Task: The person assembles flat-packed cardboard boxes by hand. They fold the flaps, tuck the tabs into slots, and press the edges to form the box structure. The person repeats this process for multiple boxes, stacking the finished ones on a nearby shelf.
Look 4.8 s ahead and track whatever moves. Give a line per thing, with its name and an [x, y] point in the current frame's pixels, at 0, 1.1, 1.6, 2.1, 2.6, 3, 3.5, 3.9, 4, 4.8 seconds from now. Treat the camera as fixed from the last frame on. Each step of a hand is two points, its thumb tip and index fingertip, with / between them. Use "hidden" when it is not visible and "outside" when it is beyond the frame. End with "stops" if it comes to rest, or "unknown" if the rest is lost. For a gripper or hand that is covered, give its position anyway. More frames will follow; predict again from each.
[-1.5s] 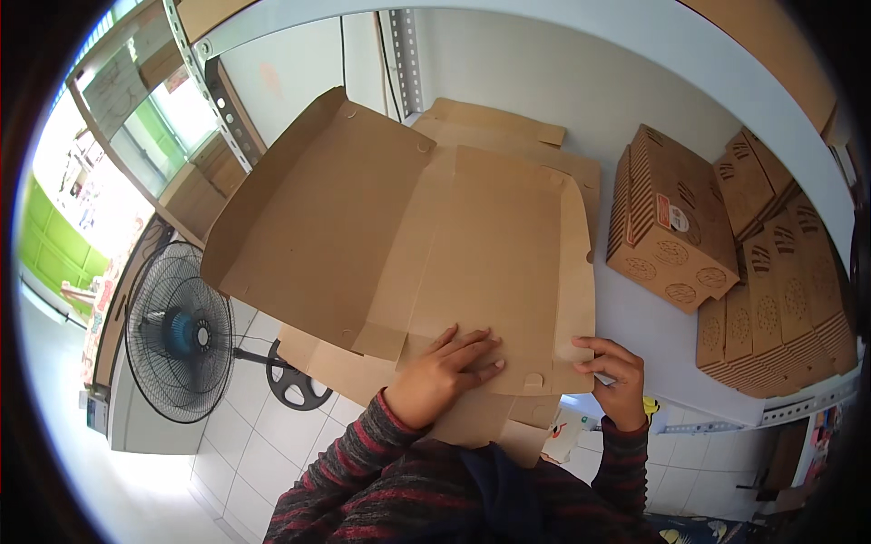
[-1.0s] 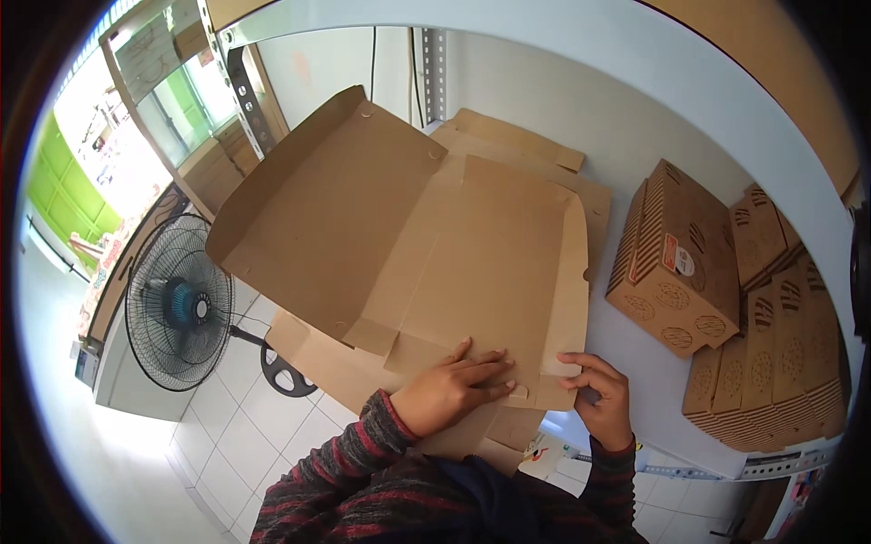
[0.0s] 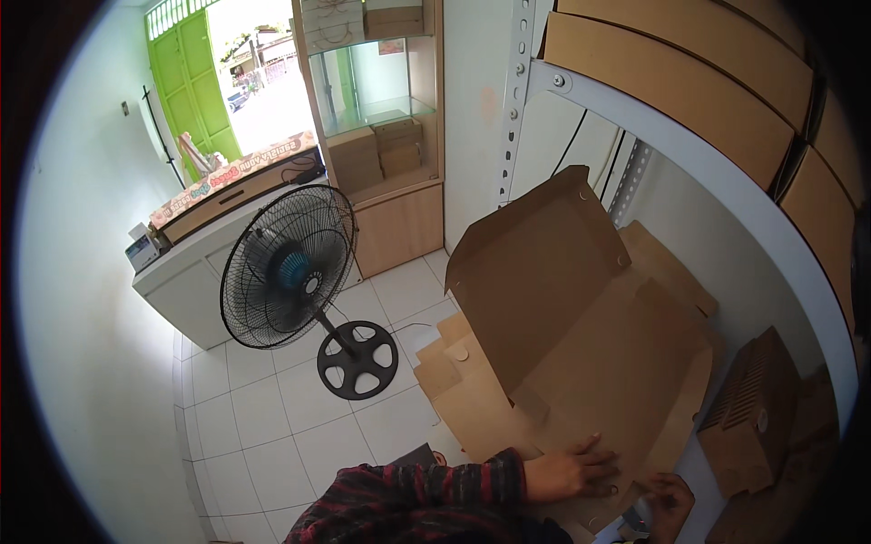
left hand: [585, 491]/[615, 489] [621, 470]/[626, 461] [617, 471]/[630, 465] [626, 462]/[637, 459] [617, 469]/[638, 466] [616, 472]/[638, 471] [616, 480]/[634, 474] [625, 474]/[640, 467] [625, 470]/[638, 464] [618, 474]/[621, 470]
right hand: [654, 492]/[654, 486] [607, 503]/[619, 501] [624, 497]/[624, 497] [630, 489]/[635, 489] [631, 487]/[636, 485] [633, 487]/[639, 486] [630, 488]/[636, 487] [633, 491]/[639, 492] [635, 488]/[640, 491] [628, 488]/[635, 488]

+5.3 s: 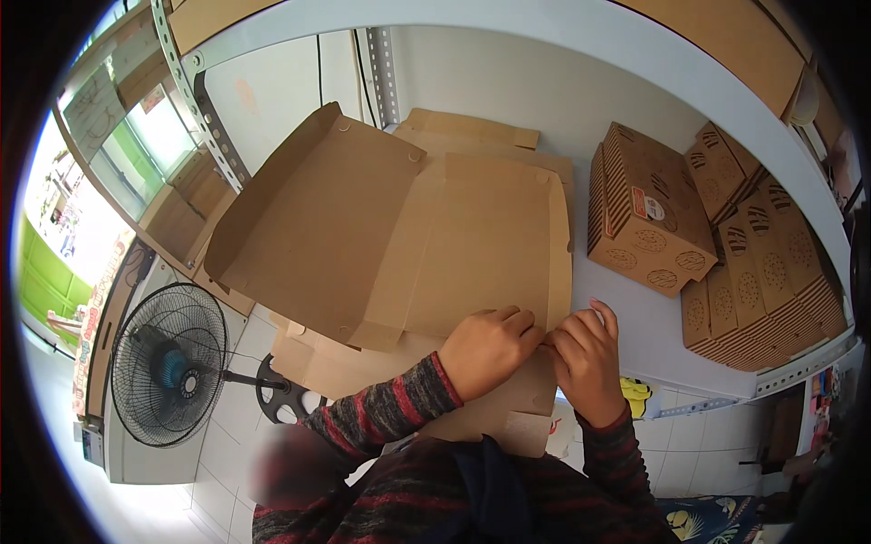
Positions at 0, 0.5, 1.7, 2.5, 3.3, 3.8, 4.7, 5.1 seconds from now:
brown cardboard donut box with striped lid: [401, 242] [403, 242] [419, 240] [420, 232] [413, 206] [410, 220] stops
left hand: [522, 348]/[524, 340] [525, 344]/[528, 332] [392, 367]/[395, 325] [432, 312]/[426, 308] [308, 341]/[297, 308] [349, 346]/[348, 338] [358, 334]/[375, 312] [372, 351]/[381, 332]
right hand: [551, 348]/[555, 345] [546, 346]/[550, 339] [573, 317]/[572, 286] [506, 302]/[510, 295] [514, 237]/[518, 237] [440, 328]/[424, 309] [421, 335]/[430, 337] [421, 342]/[429, 343]

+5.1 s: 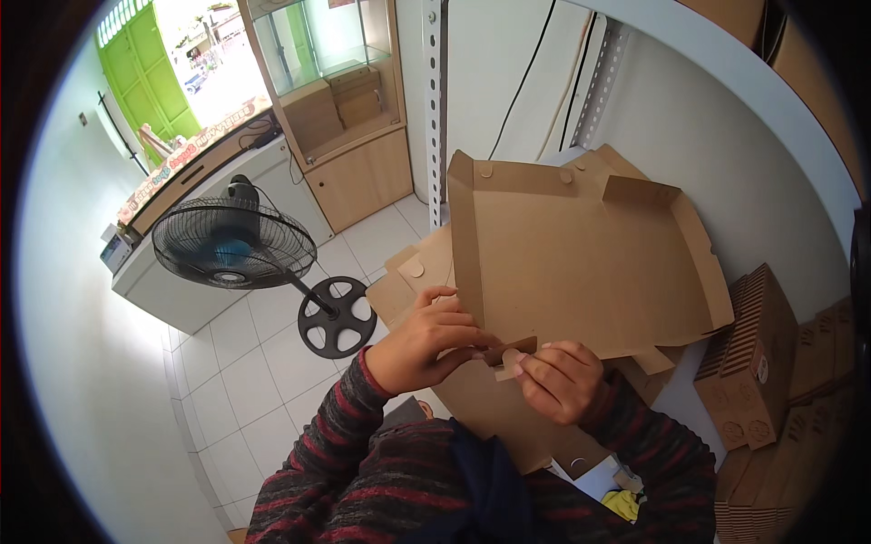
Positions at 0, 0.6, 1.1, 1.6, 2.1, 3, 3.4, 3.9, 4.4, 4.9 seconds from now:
left hand: [474, 357]/[497, 346] [480, 363]/[505, 350] [486, 367]/[509, 351] [484, 374]/[498, 350] [486, 367]/[493, 358] [487, 363]/[484, 336] [446, 297]/[438, 286] [418, 276]/[408, 280] [408, 260]/[411, 266] [409, 249]/[417, 257]
right hand: [527, 376]/[534, 381] [525, 384]/[531, 389] [527, 379]/[527, 381] [519, 364]/[521, 337] [516, 361]/[522, 353] [518, 362]/[527, 361] [512, 363]/[525, 357] stops

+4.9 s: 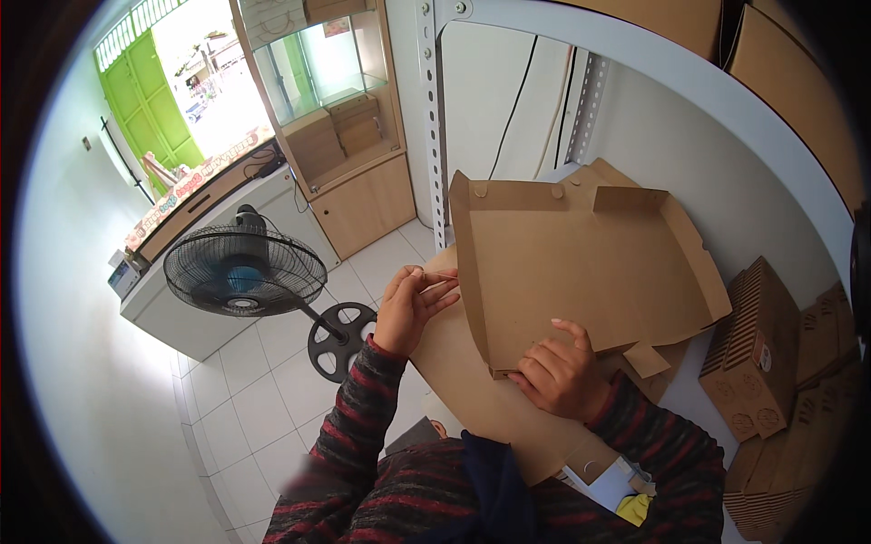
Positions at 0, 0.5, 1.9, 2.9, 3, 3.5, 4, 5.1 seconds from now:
left hand: [416, 271]/[425, 277] [405, 265]/[412, 269] [471, 371]/[480, 352] [530, 371]/[552, 361] [534, 372]/[556, 364] [585, 345]/[591, 346] [616, 354]/[611, 353] [588, 357]/[590, 355]
right hand: [517, 372]/[527, 370] [517, 372]/[528, 371] [565, 369]/[573, 318] [637, 341]/[639, 337] [632, 351]/[633, 348] [602, 382]/[604, 383] stops

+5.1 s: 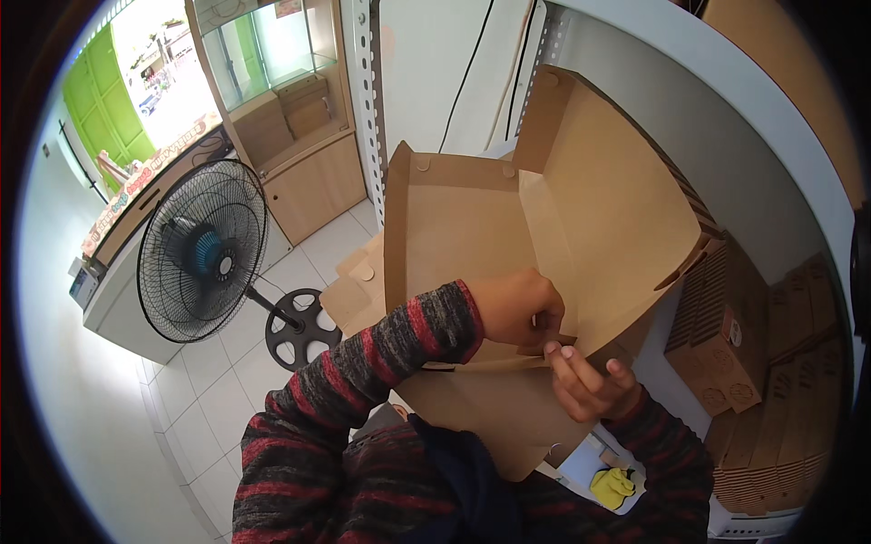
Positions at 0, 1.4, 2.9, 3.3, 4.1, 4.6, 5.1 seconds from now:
brown cardboard donut box with striped lid: [538, 231] [530, 228] [531, 230] [531, 230] [532, 231] [532, 232] [554, 291]
left hand: [545, 334]/[547, 332] [530, 323]/[545, 317] [527, 323]/[544, 315] [531, 336]/[544, 327] [522, 347]/[535, 336] [517, 340]/[519, 334] [488, 399]/[501, 393]
right hand: [562, 364]/[560, 357] [574, 349]/[568, 350] [570, 351]/[563, 353] [568, 352]/[563, 353] [561, 349]/[564, 349] [553, 349]/[567, 340] [627, 280]/[610, 264]

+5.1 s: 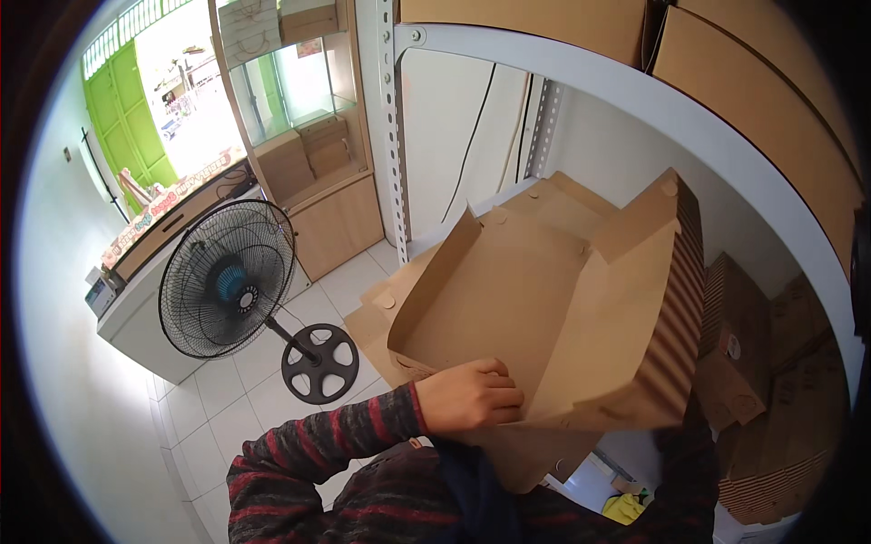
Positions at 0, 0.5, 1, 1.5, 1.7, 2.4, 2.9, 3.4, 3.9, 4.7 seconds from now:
brown cardboard donut box with striped lid: [558, 320] [541, 289] [518, 303] [425, 342] [408, 373] [525, 261] [512, 265] [474, 264] [476, 263] [506, 263]
left hand: [498, 418]/[510, 412] [524, 430]/[491, 398] [466, 428]/[449, 405] [393, 453]/[374, 429] [372, 440]/[349, 411] [457, 354]/[430, 287] [484, 394]/[483, 381] [450, 361]/[457, 352] [452, 342]/[443, 344] [459, 370]/[497, 352]
right hand: [626, 307]/[611, 293] [647, 279]/[617, 272] [648, 248]/[598, 246] [547, 351]/[555, 278] [564, 401]/[572, 328] [512, 361]/[520, 339] [527, 348]/[532, 327] [520, 355]/[524, 353] [524, 363]/[526, 362] [517, 372]/[521, 375]

